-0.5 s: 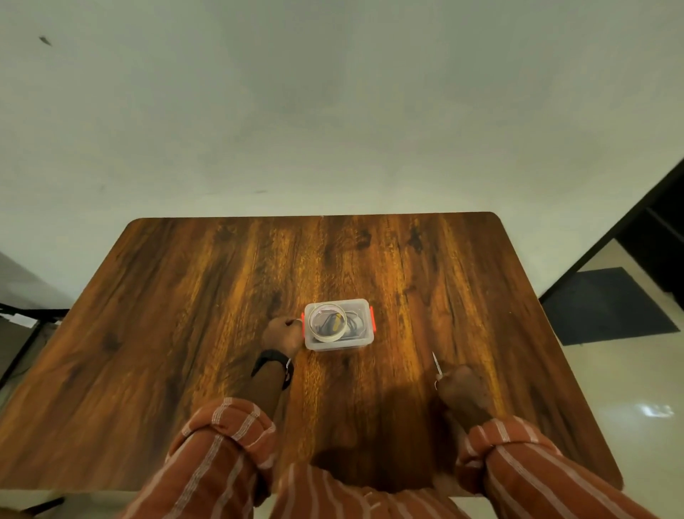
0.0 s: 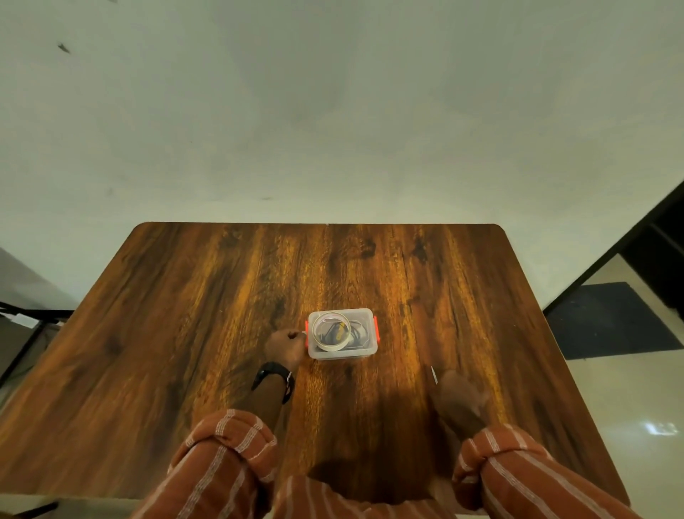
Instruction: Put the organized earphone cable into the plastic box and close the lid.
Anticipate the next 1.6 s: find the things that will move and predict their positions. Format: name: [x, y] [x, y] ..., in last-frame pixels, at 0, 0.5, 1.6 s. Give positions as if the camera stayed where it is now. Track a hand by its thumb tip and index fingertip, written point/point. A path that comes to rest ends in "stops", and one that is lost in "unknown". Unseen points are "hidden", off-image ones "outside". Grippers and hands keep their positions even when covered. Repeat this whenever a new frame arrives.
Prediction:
small metal scissors: hidden [412, 357] [377, 335]
clear plastic box with red latches: [342, 334] [342, 334] [359, 331]
left hand: [303, 336]/[308, 347] [307, 335]/[313, 346] [321, 313]/[334, 333]

